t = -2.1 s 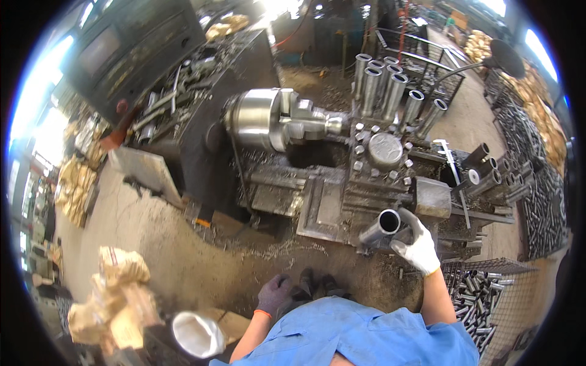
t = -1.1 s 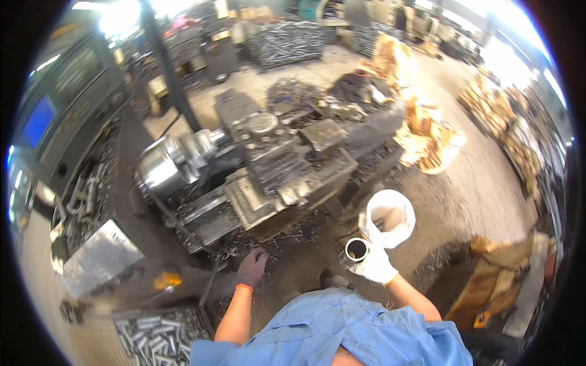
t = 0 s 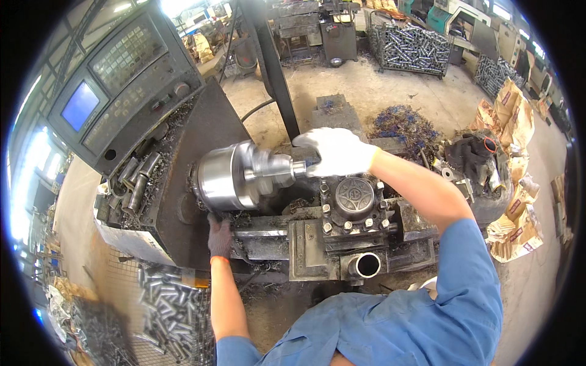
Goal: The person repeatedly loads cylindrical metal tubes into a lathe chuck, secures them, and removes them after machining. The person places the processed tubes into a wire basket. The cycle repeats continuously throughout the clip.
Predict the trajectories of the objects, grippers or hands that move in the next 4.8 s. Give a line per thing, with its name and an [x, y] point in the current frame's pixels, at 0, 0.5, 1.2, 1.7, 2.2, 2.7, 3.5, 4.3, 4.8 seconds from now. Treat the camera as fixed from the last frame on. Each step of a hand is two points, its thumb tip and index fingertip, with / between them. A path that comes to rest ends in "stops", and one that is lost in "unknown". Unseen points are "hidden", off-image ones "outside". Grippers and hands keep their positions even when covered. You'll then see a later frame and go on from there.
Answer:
steel tube: [363, 266] [363, 266] [363, 266] [363, 266] [363, 266] [363, 266] [359, 265] [256, 214] [303, 167]
steel tube: [299, 169] [299, 169] [303, 170] [295, 167] [284, 186] [305, 268] hidden hidden hidden
split metal sleeve half: hidden hidden hidden hidden [306, 186] [295, 258] [305, 287] [259, 214] hidden
split metal sleeve half: hidden hidden hidden hidden [327, 170] [319, 254] [319, 254] [273, 208] hidden
left hand: [227, 222]/[215, 214] [237, 177]/[216, 155] [245, 153]/[231, 139] [243, 166]/[224, 151] [272, 231]/[258, 197] [295, 254]/[302, 246] [300, 264]/[317, 271] [233, 215]/[254, 192] [223, 282]/[231, 277]
right hand: [312, 171]/[303, 144] [342, 141]/[343, 146] [322, 183]/[317, 167] [320, 185]/[321, 173] [315, 217]/[330, 180] [310, 297]/[328, 287] [350, 274]/[354, 254] [262, 237]/[281, 203] [328, 179]/[322, 161]

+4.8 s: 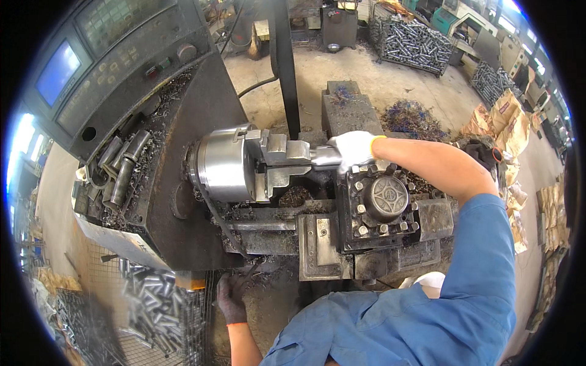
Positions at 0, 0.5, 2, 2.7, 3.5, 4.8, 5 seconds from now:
steel tube: hidden hidden hidden hidden hidden [143, 338] outside
left hand: [220, 280]/[227, 274] [184, 291]/[190, 287] outside outside outside outside outside
right hand: [343, 171]/[336, 151] [336, 174]/[337, 160] [283, 310]/[275, 307] outside [166, 329]/[165, 323] [144, 335]/[143, 333] outside

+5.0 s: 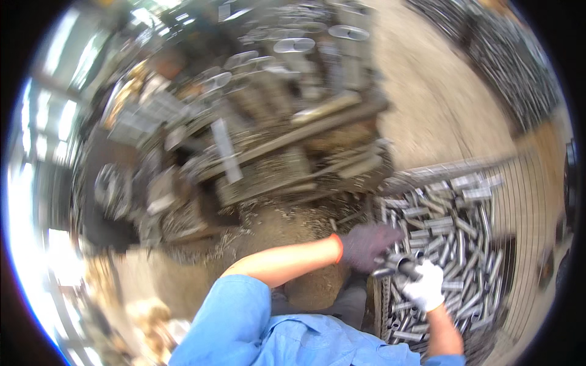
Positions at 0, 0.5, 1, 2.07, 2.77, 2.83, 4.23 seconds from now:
steel tube: hidden [117, 180] [117, 180] [145, 168] [125, 155] [115, 160] [132, 242]
steel tube: [386, 264] [156, 273] [112, 205] [123, 224] stops
steel tube: [409, 270] [161, 277] [135, 230] [134, 232] [134, 232] [134, 232] [154, 229]
left hand: [386, 264]/[403, 232] [175, 275]/[170, 266] [130, 203]/[126, 198] [111, 193]/[101, 184] [113, 190]/[101, 183] [111, 190]/[99, 183] [138, 246]/[130, 232]
right hand: [395, 275]/[396, 268] [170, 277]/[156, 268] [141, 238]/[133, 227] [142, 176]/[147, 169] [128, 163]/[127, 149] [117, 167]/[114, 153] [155, 244]/[158, 226]

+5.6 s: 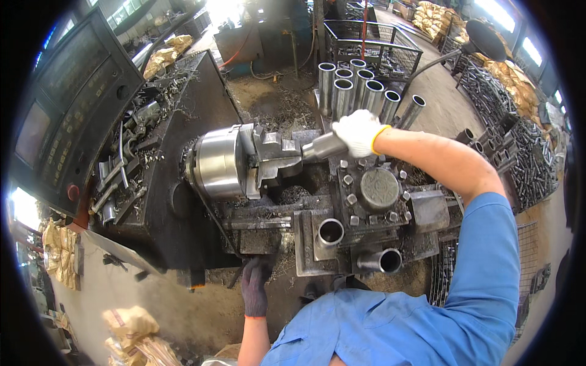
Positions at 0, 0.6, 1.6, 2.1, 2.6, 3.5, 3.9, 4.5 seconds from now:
steel tube: [379, 261] [379, 261] [379, 261] [379, 261] [378, 257] outside hidden hidden
steel tube: [325, 146] [314, 156] [311, 153] [311, 153] [311, 153] hidden hidden hidden
left hand: [260, 268]/[256, 257] [223, 279]/[228, 276] [155, 278]/[138, 273] [112, 179]/[90, 167] [308, 335]/[301, 328] outside outside outside
right hand: [350, 153]/[342, 133] [325, 172]/[326, 156] [411, 174]/[409, 152] [432, 247]/[435, 229] [370, 261]/[371, 242] outside outside unknown

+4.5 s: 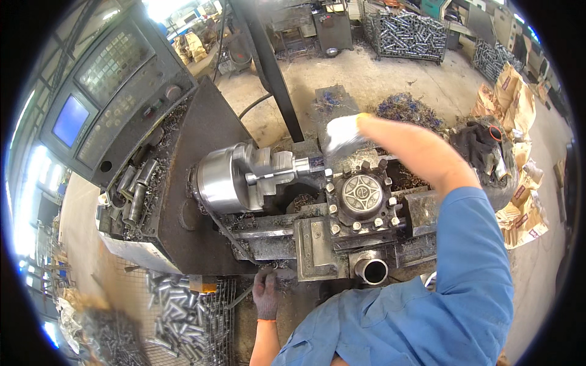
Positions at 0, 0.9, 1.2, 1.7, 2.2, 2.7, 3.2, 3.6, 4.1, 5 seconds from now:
steel tube: [301, 167] [297, 164] [304, 146] [303, 270] [412, 306] hidden hidden hidden hidden hidden
steel tube: [370, 270] [370, 270] [370, 270] [370, 270] [370, 270] [369, 265] [274, 282] [266, 223] [309, 162] [306, 163]
split metal sleeve half: hidden hidden [327, 145] [304, 264] [287, 274] [312, 286] [274, 274] [274, 233] hidden hidden
split metal sleeve half: hidden hidden [327, 132] [320, 253] [320, 253] [320, 253] [318, 247] [286, 223] hidden hidden
left hand: [272, 275]/[271, 270] [247, 184]/[221, 165] [253, 179]/[223, 160] [311, 258]/[313, 252] [277, 254]/[295, 253] [301, 264]/[321, 266] [271, 256]/[284, 257] [236, 203]/[255, 180] [270, 174]/[259, 156] [200, 295]/[201, 293]
right hand: [335, 150]/[343, 145] [322, 180]/[328, 167] [345, 156]/[342, 128] [317, 293]/[337, 266] [409, 324]/[415, 324] [365, 275]/[373, 253] [313, 260]/[324, 244] [277, 253]/[290, 214] [334, 173]/[326, 153] [330, 153]/[322, 130]

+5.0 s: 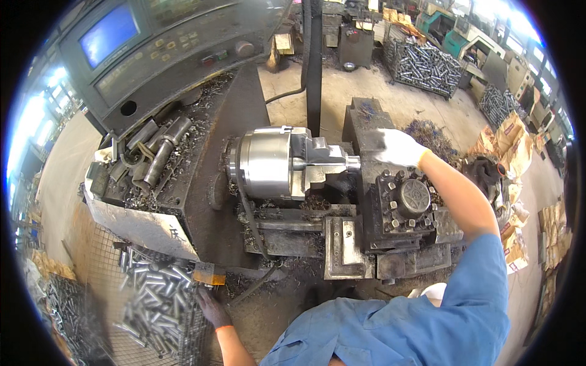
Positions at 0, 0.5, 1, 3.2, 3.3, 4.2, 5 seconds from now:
left hand: [199, 289]/[197, 286] [221, 93]/[200, 62] [266, 308]/[257, 300] outside outside unknown
right hand: [376, 159]/[368, 137] [392, 139]/[389, 124] [380, 96]/[381, 94] unknown

